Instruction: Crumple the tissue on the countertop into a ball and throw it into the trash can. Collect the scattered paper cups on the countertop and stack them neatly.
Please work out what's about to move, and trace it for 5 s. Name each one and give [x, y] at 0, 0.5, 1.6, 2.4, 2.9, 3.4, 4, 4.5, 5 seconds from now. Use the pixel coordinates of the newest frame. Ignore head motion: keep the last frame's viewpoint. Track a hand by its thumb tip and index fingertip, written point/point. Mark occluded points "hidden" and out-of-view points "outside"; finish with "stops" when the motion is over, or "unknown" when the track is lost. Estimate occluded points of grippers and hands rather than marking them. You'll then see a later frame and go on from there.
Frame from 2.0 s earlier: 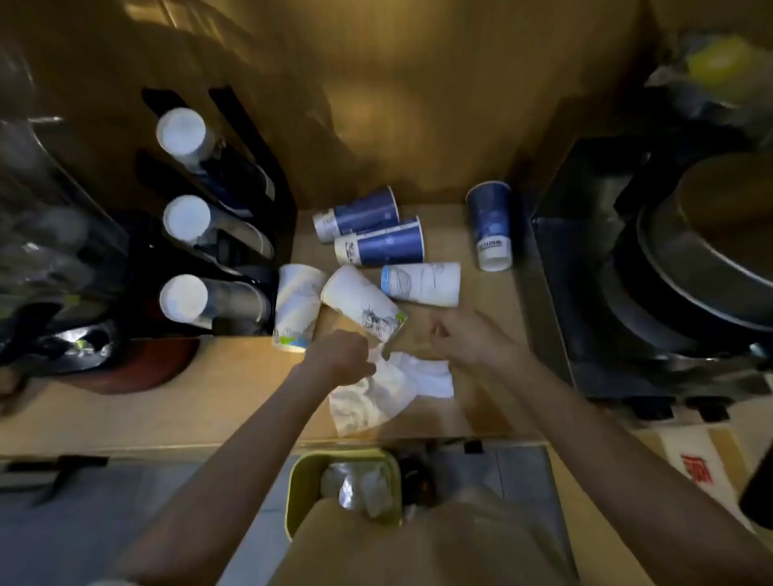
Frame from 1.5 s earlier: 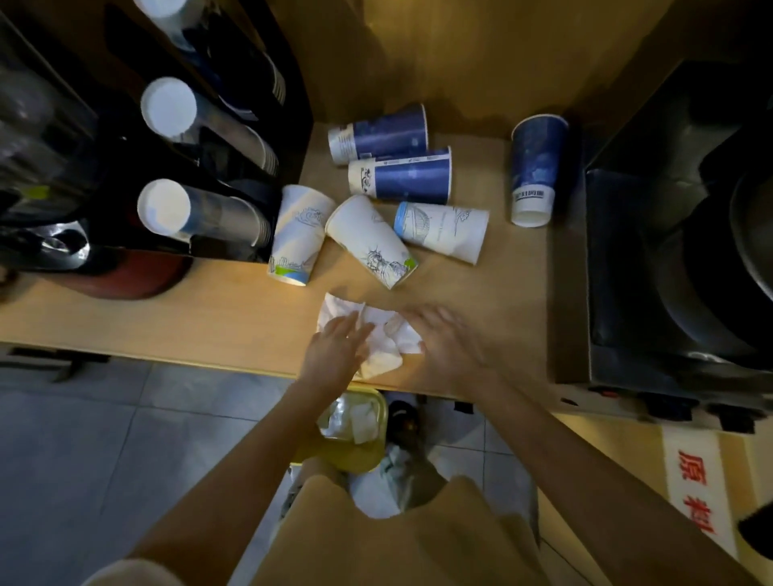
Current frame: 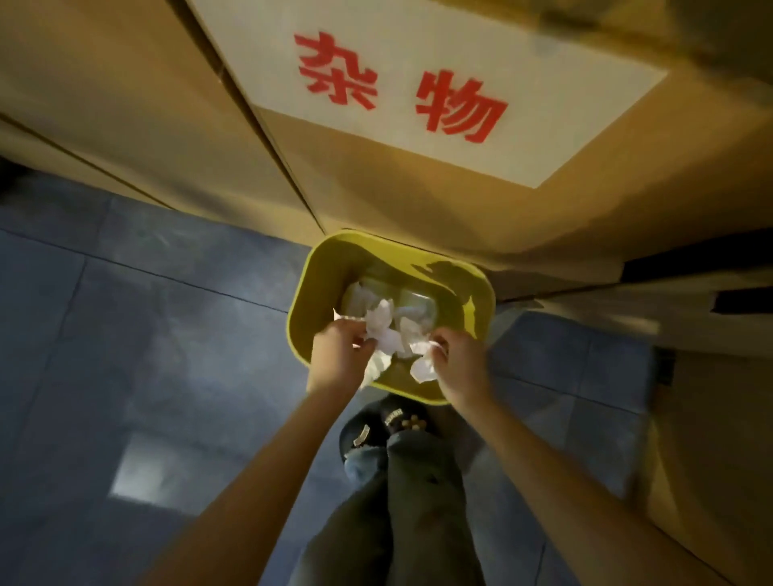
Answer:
larger white tissue: [377, 336] [377, 313] [426, 290] stops
smaller white tissue: [422, 356] [406, 332] [440, 319] stops
left hand: [371, 340]/[371, 333] [384, 325]/[372, 315] unknown
right hand: [433, 344]/[427, 335] [420, 312]/[415, 304] unknown

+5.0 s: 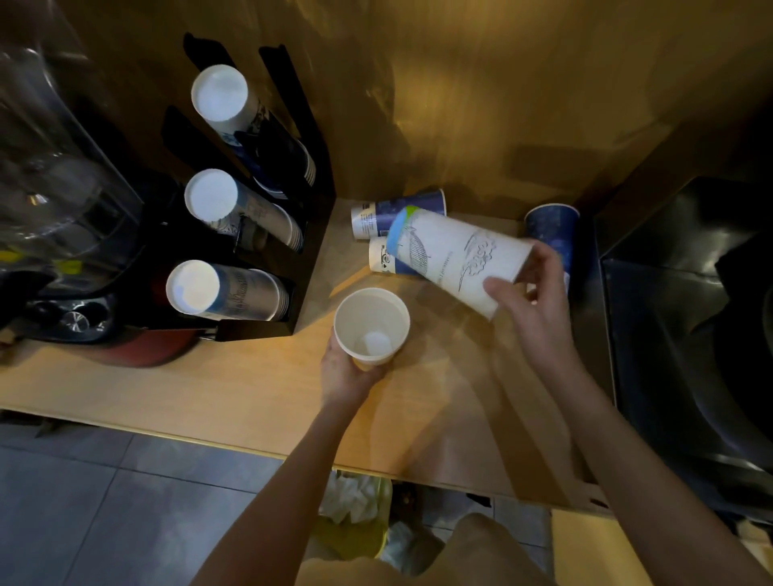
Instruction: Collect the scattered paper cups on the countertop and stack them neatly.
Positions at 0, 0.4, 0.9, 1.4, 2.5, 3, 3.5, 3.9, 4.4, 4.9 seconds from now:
white printed paper cup: [371, 338] [358, 342] [355, 329] [311, 299] [321, 293] stops
white printed paper cup: [372, 325] [350, 332] hidden hidden hidden hidden hidden hidden hidden hidden
white printed paper cup: [459, 259] [374, 308] [357, 307] [309, 278] [317, 284] stops
blue paper cup: [386, 256] [386, 256] [386, 256] [386, 256] [456, 206] [458, 236] [481, 220] [456, 249] [444, 256] [434, 256]
blue paper cup: [553, 236] [553, 236] [553, 236] [553, 236] [553, 229] [552, 240] [542, 255] [547, 197] [452, 248] [423, 267]
left hand: [393, 367]/[352, 326] [396, 363]/[353, 328] [387, 355]/[345, 307] [333, 316]/[281, 266] [446, 254]/[440, 200] [430, 291]/[425, 247] [464, 296]/[429, 242] [450, 313]/[415, 267] [456, 310]/[419, 259] [438, 308]/[399, 263]
right hand: [486, 282]/[516, 239] [351, 347]/[362, 255] [327, 342]/[351, 264] [293, 303]/[327, 242] [529, 236]/[567, 215] [523, 259]/[568, 242] [516, 272]/[567, 258] [519, 217]/[554, 193] [439, 285]/[471, 217] [455, 217]/[447, 229]

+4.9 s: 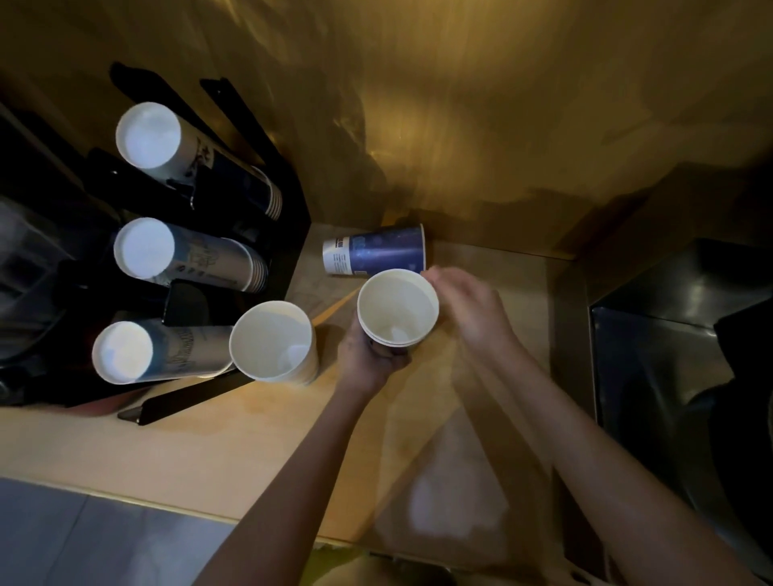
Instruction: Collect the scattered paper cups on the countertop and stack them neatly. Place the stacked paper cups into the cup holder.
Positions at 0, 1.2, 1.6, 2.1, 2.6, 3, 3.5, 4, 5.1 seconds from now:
blue paper cup: [394, 326] [385, 322] [380, 325] [382, 319] [394, 268] [232, 120] outside [144, 92] [163, 139]
blue paper cup: [397, 308] [386, 312] [378, 316] [391, 303] [412, 280] [231, 245] hidden hidden hidden
blue paper cup: [376, 251] [441, 220] [384, 267] [383, 298] [432, 285] [255, 264] hidden hidden hidden
left hand: [411, 358]/[371, 305] [398, 356]/[358, 305] [400, 354]/[358, 300] [401, 351]/[361, 302] [395, 286]/[380, 208] [181, 116]/outside unknown
right hand: [425, 270]/[418, 279] [490, 189]/[475, 184] [374, 307]/[412, 212] [377, 322]/[410, 265] [451, 215]/[410, 259] [234, 159]/[229, 165] [58, 110]/outside [134, 174]/[164, 84] [246, 238]/[259, 220]

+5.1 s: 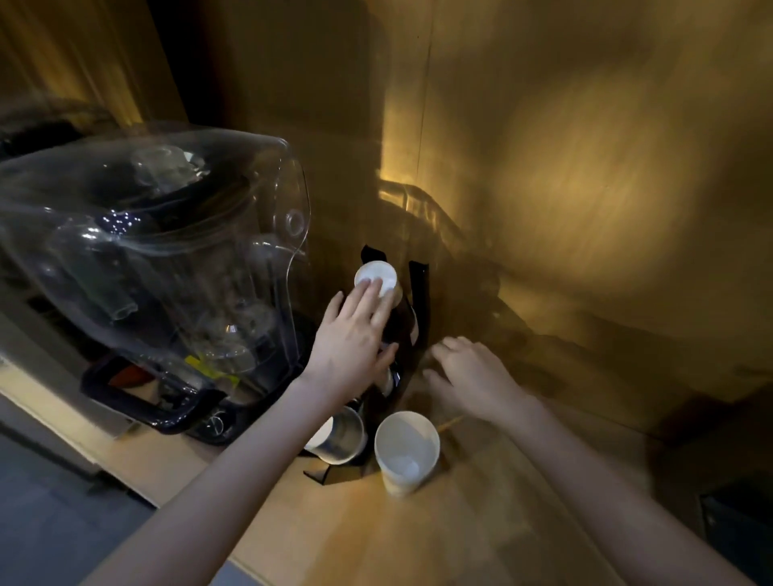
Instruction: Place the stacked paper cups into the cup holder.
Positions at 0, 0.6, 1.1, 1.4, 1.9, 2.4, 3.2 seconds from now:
white printed paper cup: [406, 454] [424, 464] [449, 462] [425, 405] [282, 407] [303, 427] [320, 424]
white printed paper cup: [407, 446] [427, 456] [456, 462] [426, 462] hidden hidden hidden
left hand: [395, 346]/[389, 287] [432, 505]/[403, 415] [441, 501]/[435, 414] [377, 500]/[406, 433] [288, 441]/[262, 360] [310, 452]/[293, 398] [328, 440]/[311, 406]
right hand: [424, 364]/[428, 352] [455, 455]/[444, 450] [468, 421]/[430, 486] [438, 416]/[407, 438] [279, 469]/[307, 385] [298, 455]/[320, 387] [328, 431]/[328, 398]

